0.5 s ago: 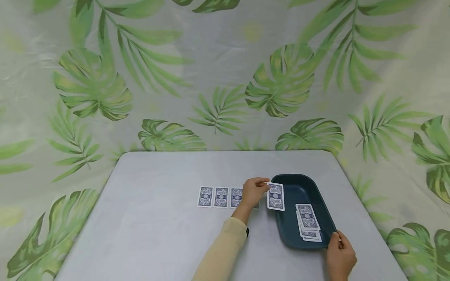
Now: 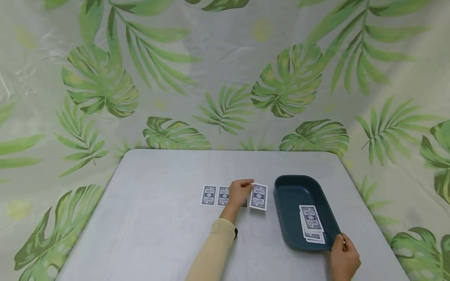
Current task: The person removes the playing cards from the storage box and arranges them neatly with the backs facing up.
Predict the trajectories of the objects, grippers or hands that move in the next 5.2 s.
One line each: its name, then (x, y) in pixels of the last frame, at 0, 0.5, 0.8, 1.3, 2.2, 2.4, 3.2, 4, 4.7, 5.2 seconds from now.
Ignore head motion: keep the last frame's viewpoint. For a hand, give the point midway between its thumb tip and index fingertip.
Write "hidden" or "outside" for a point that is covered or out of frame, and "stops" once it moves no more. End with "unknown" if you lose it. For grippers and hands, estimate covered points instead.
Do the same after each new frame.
blue-backed playing card: (259, 197) (235, 193) (222, 192) (202, 194) (193, 193) stops
left hand: (256, 182) (233, 180) (220, 179) (200, 182) (190, 182) (190, 182) (199, 179) (243, 173) (286, 177) (306, 188)

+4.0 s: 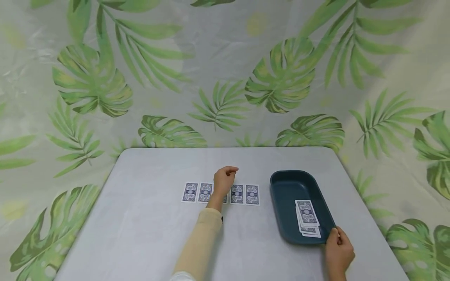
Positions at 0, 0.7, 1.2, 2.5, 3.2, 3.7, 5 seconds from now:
blue-backed playing card: (307, 212) (307, 212) (307, 212) (307, 212) (303, 204) (292, 196) (231, 189)
left hand: (239, 170) (281, 173) (301, 184) (302, 202) (302, 190) (290, 181) (229, 176)

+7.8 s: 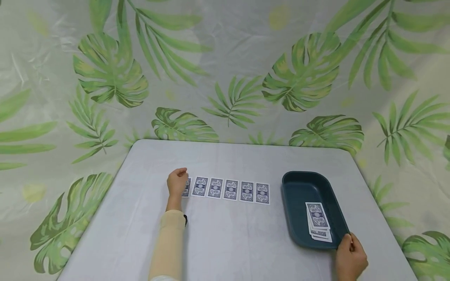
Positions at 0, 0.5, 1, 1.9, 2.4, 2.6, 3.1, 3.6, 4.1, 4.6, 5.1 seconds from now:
blue-backed playing card: (317, 215) (317, 215) (317, 215) (317, 215) (317, 215) (317, 215) (317, 215) (320, 216) (326, 211) (321, 215) (302, 212)
left hand: (190, 171) (225, 166) (257, 170) (301, 175) (316, 196) (316, 203) (314, 209) (314, 205) (323, 200) (317, 199) (297, 196)

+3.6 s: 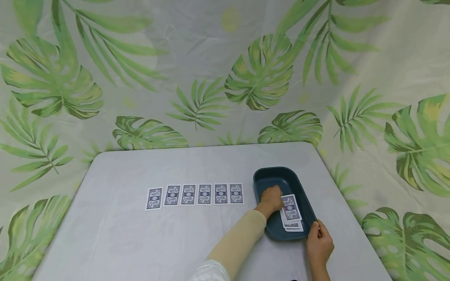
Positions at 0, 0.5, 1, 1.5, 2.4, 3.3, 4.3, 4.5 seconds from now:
blue-backed playing card: (290, 208) (294, 203) (288, 208) (271, 209) (237, 219) stops
left hand: (284, 198) (291, 193) (285, 193) (267, 192) (236, 206) (231, 206) (272, 188) (283, 188)

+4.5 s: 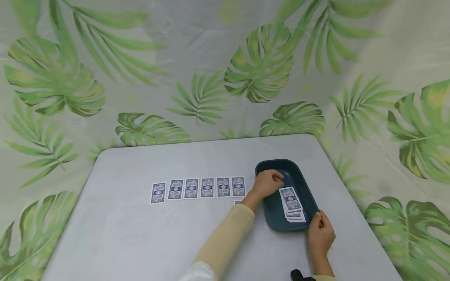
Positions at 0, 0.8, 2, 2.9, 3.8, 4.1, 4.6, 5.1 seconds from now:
blue-backed playing card: (290, 199) (290, 199) (293, 198) (283, 198) (257, 199) (244, 201) (227, 208) (224, 213)
left hand: (284, 181) (288, 194) (292, 188) (282, 184) (254, 185) (241, 187) (226, 194) (223, 199)

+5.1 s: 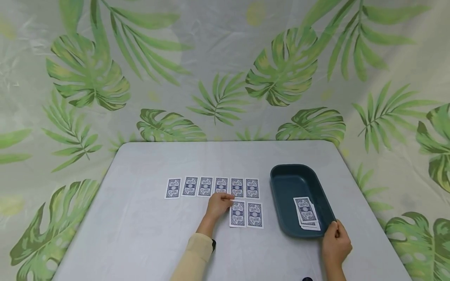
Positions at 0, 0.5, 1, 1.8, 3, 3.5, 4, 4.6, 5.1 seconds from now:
blue-backed playing card: (305, 209) (305, 209) (305, 209) (305, 209) (305, 209) (308, 210) (310, 210) (302, 199) (289, 191)
left hand: (236, 200) (237, 201) (239, 199) (281, 185) (304, 206) (304, 202) (304, 198) (300, 184) (286, 176)

